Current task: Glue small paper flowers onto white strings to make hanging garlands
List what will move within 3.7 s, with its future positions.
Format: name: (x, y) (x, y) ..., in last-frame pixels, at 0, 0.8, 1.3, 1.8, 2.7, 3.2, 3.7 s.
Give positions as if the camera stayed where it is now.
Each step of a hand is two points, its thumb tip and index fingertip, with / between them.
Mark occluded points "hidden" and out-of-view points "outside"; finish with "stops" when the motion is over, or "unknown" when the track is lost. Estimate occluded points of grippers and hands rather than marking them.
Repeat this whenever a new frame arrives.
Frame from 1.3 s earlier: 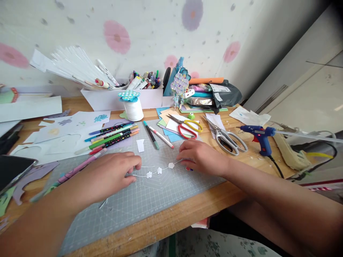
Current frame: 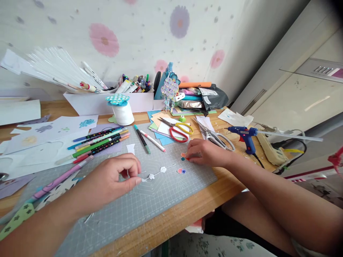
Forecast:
white string garland with paper flowers: (152, 176) (155, 170) (155, 168) (159, 170) (160, 170) (160, 169) (140, 171)
left hand: (139, 177)/(129, 183) (145, 156)/(144, 162) (146, 149)/(146, 155) (157, 162)/(153, 161) (161, 162)/(153, 161) (159, 163)/(153, 162) (139, 159)/(142, 160)
right hand: (190, 160)/(185, 160) (185, 155)/(186, 157) (172, 161)/(175, 162) (168, 158)/(171, 161) (165, 165)/(159, 167) (160, 163)/(162, 164) (142, 193)/(144, 201)

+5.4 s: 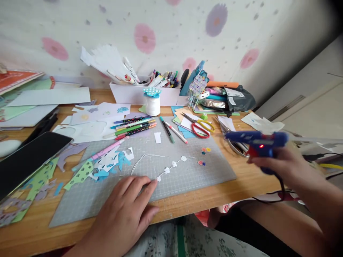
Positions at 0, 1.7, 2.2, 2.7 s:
blue hot glue gun: (261, 145) (188, 175) (190, 171) (192, 167)
right hand: (250, 154)/(248, 155) (191, 190)/(184, 187) unknown

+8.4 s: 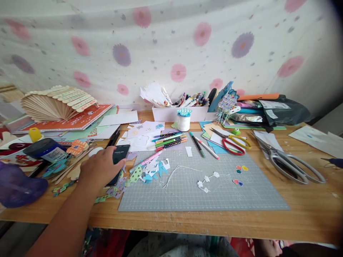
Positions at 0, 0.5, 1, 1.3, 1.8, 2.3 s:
black smartphone: (116, 163) (110, 168) stops
white oval earbud case: (95, 151) (92, 153) (107, 179) (120, 200) (205, 232) (237, 244)
left hand: (124, 157)/(115, 150) (94, 155)/(97, 153) unknown

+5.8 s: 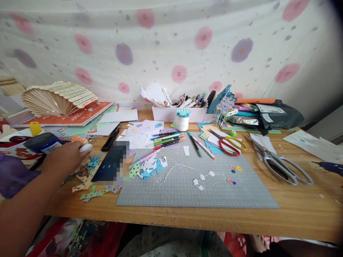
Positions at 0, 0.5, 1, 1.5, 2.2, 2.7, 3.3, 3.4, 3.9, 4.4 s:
white string garland with paper flowers: (203, 177) (203, 177) (203, 177) (203, 177) (208, 175) (207, 172) (216, 169) (214, 167) (219, 160) (214, 154)
white oval earbud case: (86, 148) (95, 147) (109, 146) hidden hidden hidden hidden hidden hidden hidden

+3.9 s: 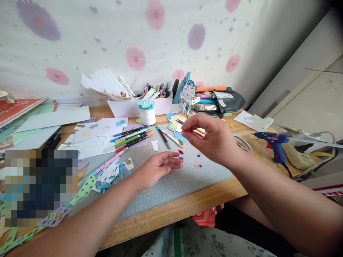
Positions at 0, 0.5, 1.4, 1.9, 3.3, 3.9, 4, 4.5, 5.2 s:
white string garland with paper flowers: (181, 152) (175, 147) (177, 151) (177, 150) (179, 160) (170, 164) (170, 164) (171, 163) (173, 161)
left hand: (174, 170)/(180, 156) (174, 166)/(178, 155) (174, 164)/(173, 158) (174, 164)/(172, 161) (170, 168)/(165, 163) (170, 165)/(164, 160) (170, 165)/(164, 160) stops
right hand: (187, 132)/(186, 134) (183, 125)/(181, 124) (191, 122)/(187, 120) (195, 119)/(194, 117) (195, 145)/(190, 147) (168, 178)/(173, 175) (167, 177)/(172, 176) (176, 167)/(178, 171) (176, 172)/(182, 167)

